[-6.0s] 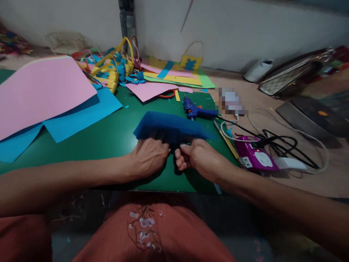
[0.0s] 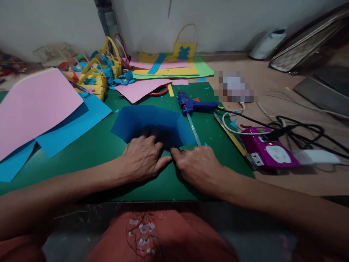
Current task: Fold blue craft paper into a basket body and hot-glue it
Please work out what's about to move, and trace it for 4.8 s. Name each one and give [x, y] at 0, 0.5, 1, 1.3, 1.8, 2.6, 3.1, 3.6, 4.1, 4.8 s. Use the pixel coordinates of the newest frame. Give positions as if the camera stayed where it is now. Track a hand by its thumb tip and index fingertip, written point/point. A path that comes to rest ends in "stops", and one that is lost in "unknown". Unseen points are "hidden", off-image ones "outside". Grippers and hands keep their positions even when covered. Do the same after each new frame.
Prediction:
folded blue craft paper: [154, 127] [152, 130] [150, 122] [154, 123] [152, 124] [153, 122] [152, 124] [150, 124] [152, 125] [149, 119]
left hand: [171, 156]/[156, 149] [169, 159]/[157, 153] [165, 167]/[168, 147] [165, 167]/[166, 149] [163, 169]/[157, 152] [174, 160]/[162, 146] [173, 165]/[160, 146] [171, 167]/[158, 142] [166, 159]/[160, 152] [156, 143]/[161, 134]
right hand: [179, 157]/[174, 154] [184, 159]/[180, 159] [180, 157]/[171, 150] [181, 158]/[165, 145] [180, 157]/[167, 147] stops

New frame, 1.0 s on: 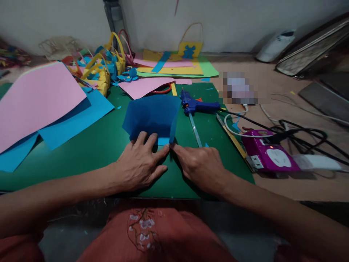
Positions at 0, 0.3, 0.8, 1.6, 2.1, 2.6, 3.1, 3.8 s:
left hand: [165, 165]/[169, 145] [165, 165]/[167, 148] [163, 167]/[157, 150] [174, 158]/[163, 144] [173, 163]/[161, 144] [170, 165]/[159, 140] [166, 157]/[161, 150] [157, 141]/[163, 133]
right hand: [180, 156]/[171, 148] [181, 157]/[166, 143] [180, 156]/[167, 145] stops

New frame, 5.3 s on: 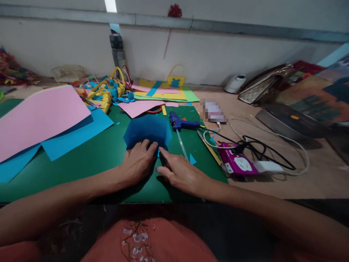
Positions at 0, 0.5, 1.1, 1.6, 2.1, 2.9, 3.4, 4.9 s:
folded blue craft paper: [148, 132] [154, 137] [152, 135] [152, 137] [152, 137] [154, 138] [153, 138] [148, 136]
blue hot glue gun: [181, 122] [181, 122] [181, 122] [181, 122] [179, 121] [203, 110] [216, 170] [172, 144]
left hand: [151, 155]/[156, 146] [149, 164]/[152, 162] [146, 157]/[149, 157] [150, 159]/[151, 157] [152, 161]/[151, 155] [153, 162]/[152, 156] [153, 163]/[151, 158] [155, 163]/[150, 161]
right hand: [158, 168]/[156, 150] [157, 154]/[155, 154] [157, 155]/[154, 146] [160, 161]/[153, 150] [192, 127]/[191, 125] [193, 121]/[199, 128] [205, 186]/[211, 188] [170, 161]/[171, 147]

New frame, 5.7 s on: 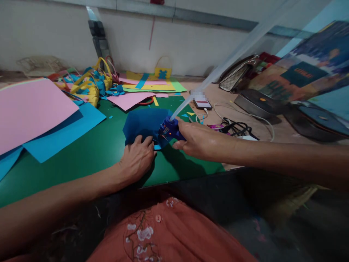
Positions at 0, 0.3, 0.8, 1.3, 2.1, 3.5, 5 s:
blue hot glue gun: [171, 130] [171, 132] [174, 137] [190, 131] [203, 124] [206, 121] [210, 125]
left hand: [155, 151]/[151, 150] [155, 151]/[151, 150] [155, 151]/[151, 150] [156, 151]/[151, 150] [162, 159]/[158, 144] [164, 164]/[160, 146] [163, 152]/[155, 145]
right hand: [175, 143]/[173, 129] [176, 145]/[173, 127] [180, 151]/[178, 134] [194, 149]/[188, 147] [193, 138]/[186, 139] [195, 137]/[204, 155] [198, 142]/[206, 156]

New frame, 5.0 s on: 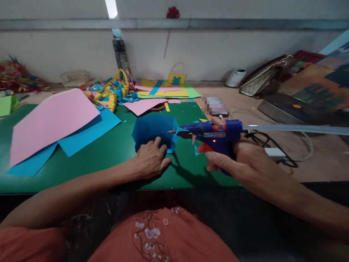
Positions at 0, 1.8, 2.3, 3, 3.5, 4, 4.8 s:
folded blue craft paper: [154, 132] [159, 136] [158, 137] [160, 136] [161, 139] [161, 142] [160, 142]
blue hot glue gun: [216, 135] hidden [210, 103] [191, 116] [162, 111] [147, 123] [143, 125]
left hand: [171, 158]/[163, 151] [152, 148]/[150, 150] [153, 149]/[151, 137] [153, 146]/[149, 135] unknown

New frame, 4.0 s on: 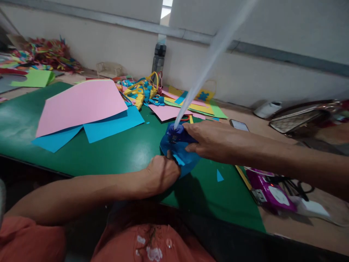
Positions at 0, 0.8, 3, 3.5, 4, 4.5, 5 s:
folded blue craft paper: [182, 156] [182, 156] [184, 150] [185, 151] [186, 152] [184, 149] [180, 157]
blue hot glue gun: [178, 134] [171, 134] hidden [223, 136] [225, 139] [328, 97] [258, 127]
left hand: [170, 169]/[171, 170] [171, 169]/[169, 172] [171, 164]/[172, 162] [173, 162]/[175, 159] [173, 165]/[178, 156] [172, 163]/[170, 162] [163, 156]/[165, 160]
right hand: [190, 146]/[190, 140] [179, 145]/[180, 140] unknown

